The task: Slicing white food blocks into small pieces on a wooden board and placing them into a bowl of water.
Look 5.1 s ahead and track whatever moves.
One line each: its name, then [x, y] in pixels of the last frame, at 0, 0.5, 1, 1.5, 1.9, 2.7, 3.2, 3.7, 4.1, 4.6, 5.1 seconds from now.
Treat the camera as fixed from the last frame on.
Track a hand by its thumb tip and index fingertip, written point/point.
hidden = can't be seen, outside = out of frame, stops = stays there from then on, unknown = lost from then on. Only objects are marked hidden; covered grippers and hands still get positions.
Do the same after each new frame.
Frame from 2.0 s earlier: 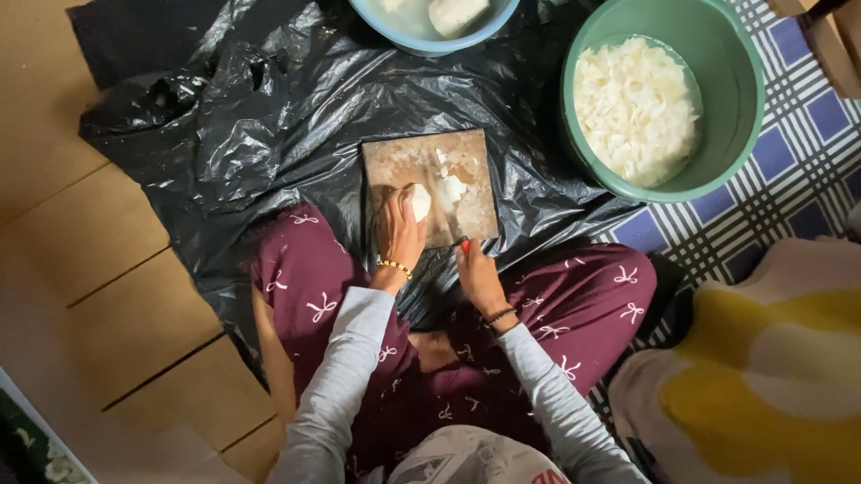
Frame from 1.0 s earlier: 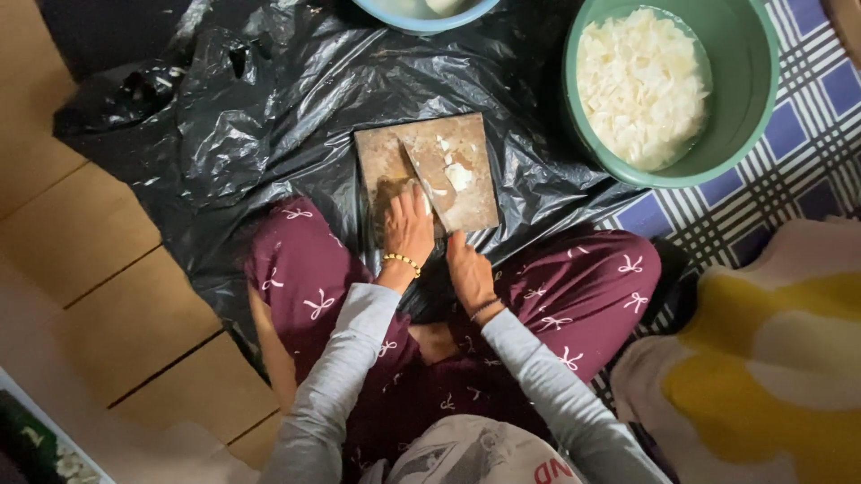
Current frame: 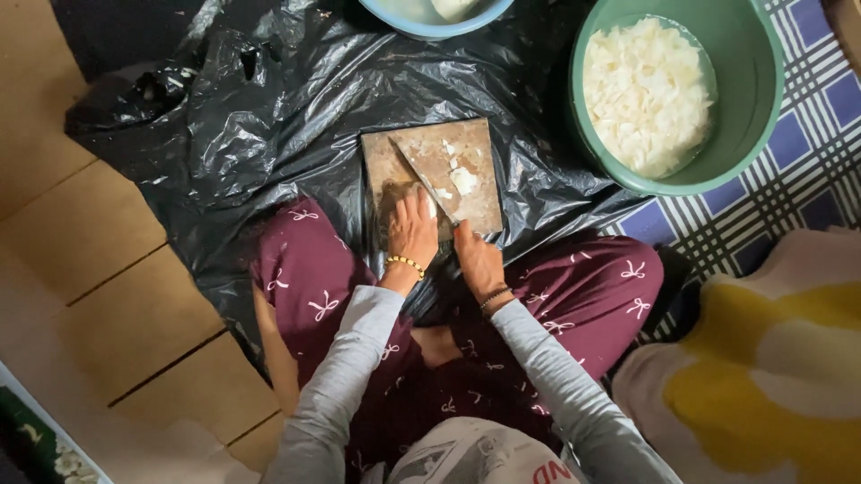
knife with red handle: [428, 187] [444, 224] [428, 193] [431, 193] [441, 215] [426, 189] [455, 217] [449, 218] [443, 230] [444, 230] [432, 214]
left hand: [435, 218]/[422, 188] [436, 218]/[421, 188] [433, 218]/[420, 187] [435, 224]/[420, 189] [434, 222]/[419, 190] [432, 223]/[417, 189] [418, 238]/[424, 196] [416, 206]/[409, 182] [416, 215]/[401, 191] [423, 220]/[411, 205] [423, 221]/[411, 199]
right hand: [456, 236]/[465, 234] [462, 267]/[471, 264] [451, 247]/[458, 241] [454, 247]/[461, 243] [464, 264]/[473, 260] [449, 242]/[458, 235] [471, 267]/[481, 273] [464, 273]/[471, 269] [467, 269]/[471, 266] [473, 276]/[478, 260] [465, 259]/[470, 251]

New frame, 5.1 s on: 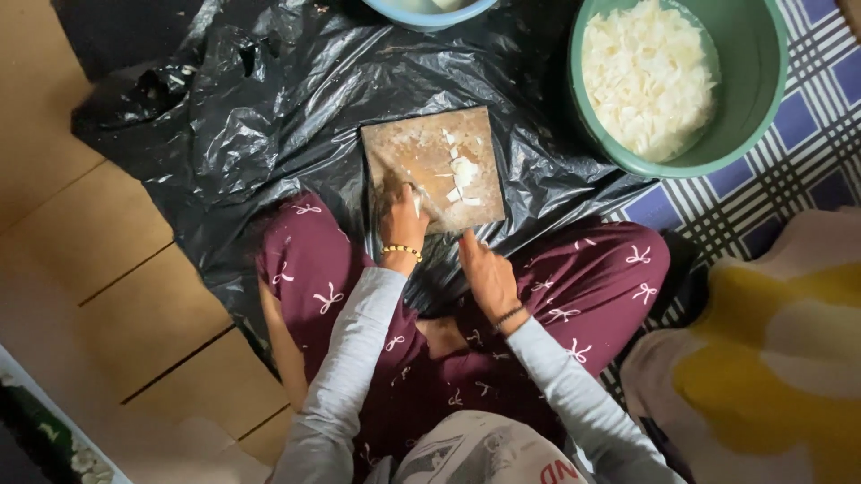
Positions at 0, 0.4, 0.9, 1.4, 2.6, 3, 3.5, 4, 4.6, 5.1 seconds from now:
knife with red handle: [429, 204] [439, 222] [433, 218] [420, 191] [415, 183] [433, 221] [420, 200] [413, 196] [431, 219] [421, 198]
right hand: [463, 249]/[468, 240] [468, 264]/[471, 252] [461, 259]/[468, 251] [452, 235]/[457, 231] [447, 227]/[454, 223] [456, 256]/[463, 250] [449, 238]/[459, 235] [445, 239]/[454, 230] [455, 257]/[466, 254] [451, 239]/[460, 235]

